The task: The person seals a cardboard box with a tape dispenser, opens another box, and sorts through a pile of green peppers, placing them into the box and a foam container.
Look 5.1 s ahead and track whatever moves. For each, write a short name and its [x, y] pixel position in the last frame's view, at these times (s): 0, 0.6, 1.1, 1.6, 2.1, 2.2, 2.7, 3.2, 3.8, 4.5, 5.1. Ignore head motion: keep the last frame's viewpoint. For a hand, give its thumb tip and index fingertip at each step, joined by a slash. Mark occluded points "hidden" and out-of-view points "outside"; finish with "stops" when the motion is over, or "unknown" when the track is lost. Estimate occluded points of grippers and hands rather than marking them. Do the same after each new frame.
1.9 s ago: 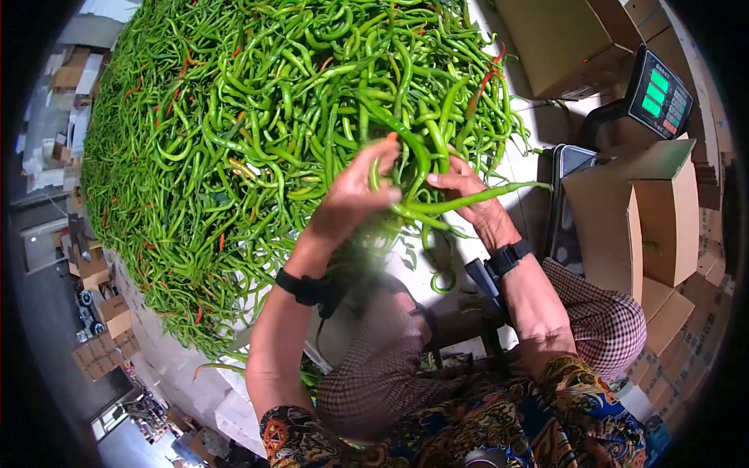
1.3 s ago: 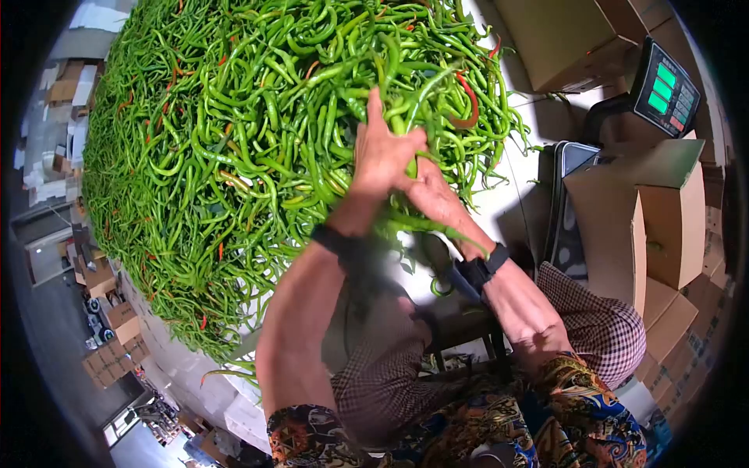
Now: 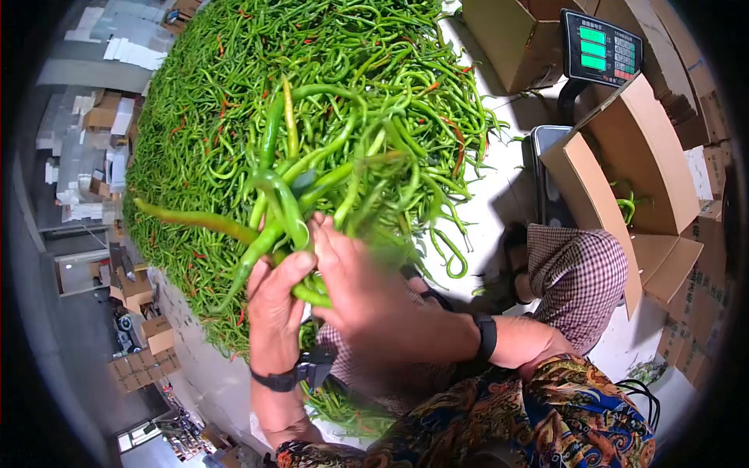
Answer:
bunch of green peppers: [293, 216] [350, 294] [372, 319] [380, 308] [384, 318] [390, 316] [404, 324] [419, 320] [393, 344] [380, 387] [406, 348]
curved green pepper: [287, 211] [341, 302] [366, 333] [385, 344] [686, 192] [652, 199] hidden hidden hidden hidden hidden
long tapered green pepper: [328, 181] [368, 209] [387, 227] [412, 215] [422, 239] [432, 238] [427, 270] [444, 272] [637, 161] [608, 130] [608, 130]
small bunch of long green peppers: hidden hidden hidden hidden hidden hidden hidden hidden hidden [446, 358] [508, 335]
left hand: [312, 258]/[293, 203] [350, 316]/[358, 273] [342, 345]/[366, 292] [351, 325]/[374, 290] [376, 338]/[394, 294] [391, 338]/[404, 293] [396, 338]/[422, 305] [410, 332]/[423, 289] [371, 362]/[381, 307] [359, 405]/[375, 360] [406, 368]/[390, 294]
right hand: [320, 304]/[320, 224] [406, 381]/[395, 343] [498, 331]/[489, 318] [428, 368]/[434, 367] [696, 233]/[692, 224] [676, 241]/[680, 221] [497, 332]/[494, 323] [510, 327]/[492, 337] [660, 224]/[656, 210] [471, 380]/[438, 344] [511, 359]/[511, 335]

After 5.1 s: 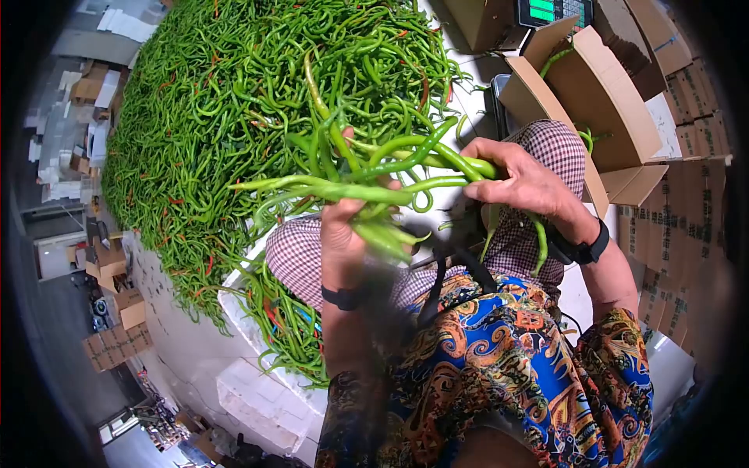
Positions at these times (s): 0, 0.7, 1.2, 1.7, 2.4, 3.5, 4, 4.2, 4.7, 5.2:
bunch of green peppers: [363, 187] [338, 197] [357, 198] [361, 193] [380, 190] [355, 190] [344, 194] [344, 182] [349, 212] [377, 241]
small bunch of long green peppers: [462, 166] [503, 161] [526, 153] [603, 107] [521, 160] hidden hidden hidden hidden hidden
long bent pale green pepper: hidden hidden hidden hidden hidden [446, 207] [490, 151] [270, 291] hidden hidden
left hand: [362, 195]/[350, 140] [325, 178]/[328, 154] [354, 183]/[360, 156] [358, 186]/[366, 157] [376, 182]/[380, 144] [350, 165]/[364, 148] [349, 173]/[345, 162] [369, 171]/[366, 160] [365, 213]/[378, 184] [384, 249]/[417, 256]
right hand: [471, 194]/[468, 178] [523, 183]/[495, 163] [545, 161]/[516, 139] [617, 144]/[591, 109] [541, 168]/[494, 156] [557, 157]/[554, 124] [488, 143]/[486, 141] [307, 311]/[287, 281] [404, 129]/[387, 165] [356, 166]/[324, 176]

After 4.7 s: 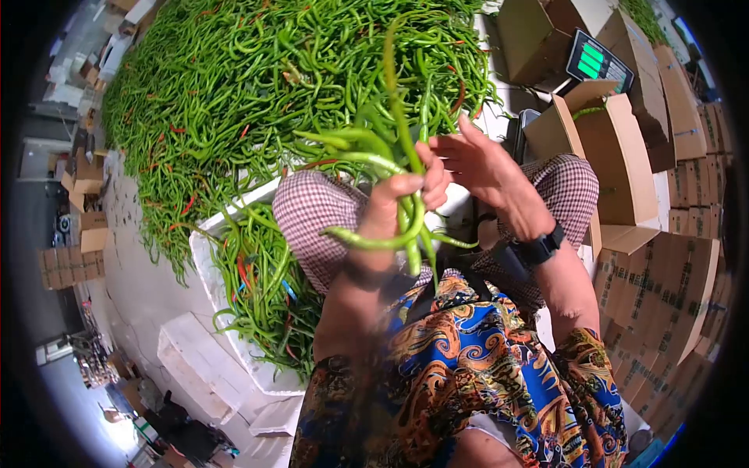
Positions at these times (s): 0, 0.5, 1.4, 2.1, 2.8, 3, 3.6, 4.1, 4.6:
bunch of green peppers: [398, 170] [399, 212] [392, 193] [403, 197] [401, 180] [408, 180] [451, 185] [470, 170] [429, 154]
slender green pepper: hidden hidden hidden hidden [415, 138] [421, 132] [405, 158] [235, 216] hidden
left hand: [417, 175]/[433, 153] [431, 212]/[463, 227] [415, 175]/[426, 173] [452, 205]/[461, 197] [420, 168]/[424, 145] [430, 170]/[430, 144] [412, 167]/[415, 158] [238, 219]/[241, 206] [444, 204]/[426, 164]
right hand: [463, 116]/[430, 145] [431, 124]/[389, 126] [518, 100]/[514, 104] [460, 172]/[454, 171] [462, 193]/[457, 181] [455, 199]/[445, 186] [467, 189]/[452, 174] [486, 184]/[473, 164] [443, 200]/[452, 163]

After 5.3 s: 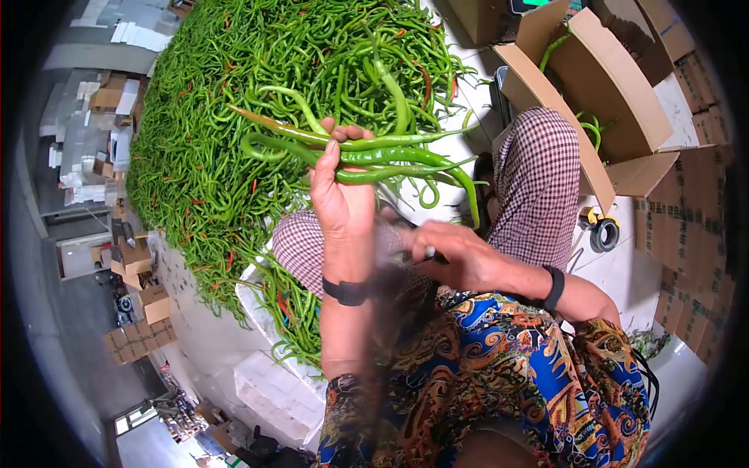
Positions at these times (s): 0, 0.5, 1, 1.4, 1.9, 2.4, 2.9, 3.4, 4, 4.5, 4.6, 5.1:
bunch of green peppers: [363, 154] [400, 161] [435, 153] [467, 140] [598, 112] [592, 131] stops
tangled bunch of green and reddish peppers: hidden hidden hidden hidden hidden [364, 86] [365, 63] [375, 61] [371, 55] [285, 38] [275, 43] [287, 132]
pair of green peppers, one red-tipped: hidden hidden hidden hidden hidden hidden hidden hidden hidden outside outside [282, 64]
long yellowish-green pepper: hidden hidden hidden hidden hidden hidden hidden hidden hidden [312, 2] outside [352, 68]
left hand: [334, 146]/[327, 121] [367, 145]/[371, 112] [429, 136]/[433, 108] [469, 143]/[447, 88] [458, 150]/[463, 136] [368, 118]/[347, 98] [371, 80]/[374, 49] [394, 84]/[384, 53] [387, 70]/[371, 47] [285, 29]/[267, 21] [264, 39]/[258, 28] [262, 145]/[266, 100]
right hand: [424, 274]/[416, 258] [434, 222]/[440, 154] [512, 143]/[485, 116] [559, 131]/[529, 113] [644, 136]/[631, 130] [646, 124]/[646, 110] [435, 143]/[429, 144] [418, 159]/[413, 155] [424, 169]/[414, 160] [418, 170]/[412, 167] [416, 164]/[410, 164] [437, 108]/[432, 99]

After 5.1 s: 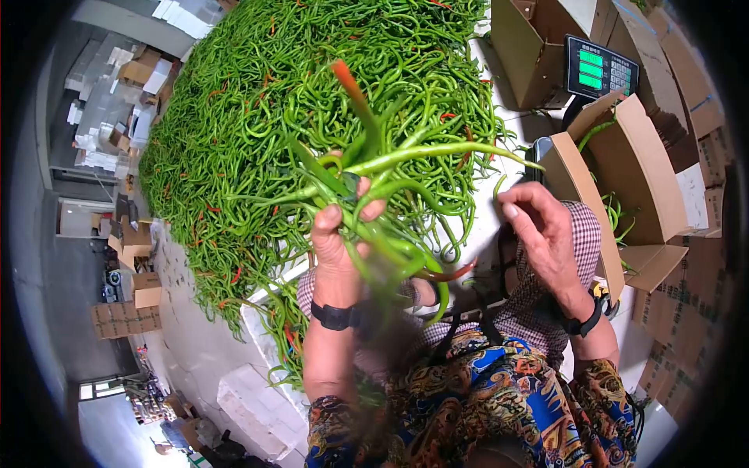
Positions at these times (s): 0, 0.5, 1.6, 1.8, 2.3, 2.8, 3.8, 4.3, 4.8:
tangled bunch of green and reddish peppers: [357, 199] [391, 243] [365, 259] [377, 255] [377, 262] [387, 248] [381, 271] [371, 277] [352, 271]
pair of green peppers, one red-tipped: [365, 123] [416, 179] [386, 192] [382, 198] [397, 144] [260, 340] hidden hidden hidden
long yellowish-green pepper: [439, 150] hidden [387, 240] [404, 232] [404, 247] [436, 220] [466, 245] [494, 246] [467, 248]
left hand: [335, 213]/[336, 155] [382, 249]/[380, 199] [357, 278]/[357, 196] [367, 271]/[374, 213] [365, 285]/[387, 209] [370, 245]/[370, 196] [359, 258]/[381, 202] [345, 260]/[362, 199] [335, 249]/[338, 204]
right hand: [509, 210]/[505, 199] [422, 194]/[415, 171] [391, 197]/[403, 181] [382, 219]/[389, 192] [387, 144]/[387, 125] [262, 350]/[254, 324] [455, 242]/[447, 249] [502, 266]/[495, 265] [490, 260]/[498, 246]

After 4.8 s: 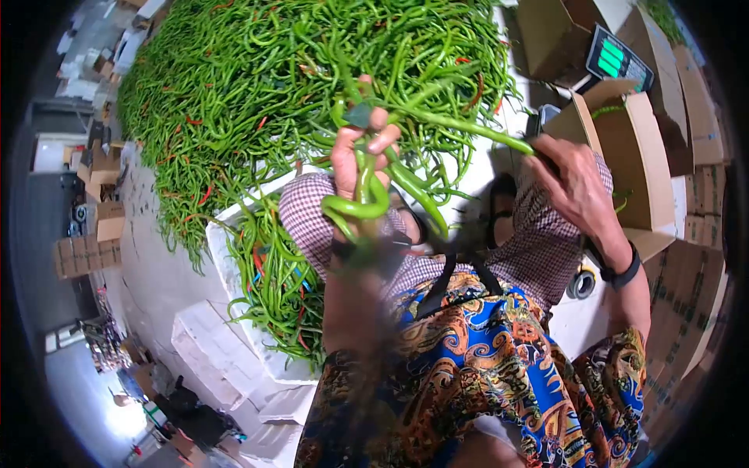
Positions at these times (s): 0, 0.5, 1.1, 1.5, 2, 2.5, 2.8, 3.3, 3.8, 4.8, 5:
tangled bunch of green and reddish peppers: [365, 158] [389, 179] [370, 180] [363, 189] [380, 182] [380, 167] [381, 161] [388, 158] [383, 155] [385, 170] [401, 173]
long yellowish-green pepper: [509, 140] [514, 115] [540, 123] [551, 152] [491, 127] hidden hidden hidden hidden hidden hidden
pair of curved green peppers: hidden hidden hidden hidden hidden [436, 188] [446, 176] [453, 173] [488, 186] [632, 171] [663, 161]
left hand: [356, 124]/[367, 81] [386, 143]/[385, 100] [368, 147]/[375, 119] [354, 149]/[368, 118] [373, 139]/[388, 116] [376, 121]/[390, 110] [385, 117]/[399, 113] [397, 114]/[407, 104] [387, 108]/[394, 92] [336, 105]/[350, 88] [351, 101]/[367, 83]
right hand: [531, 157]/[534, 151] [527, 124]/[526, 133] [553, 140]/[552, 130] [571, 169]/[566, 149] [482, 114]/[448, 108] [440, 217]/[430, 185] [446, 183]/[433, 181] [440, 198]/[428, 172] [467, 170]/[443, 176] [632, 178]/[618, 168] [656, 155]/[652, 141]

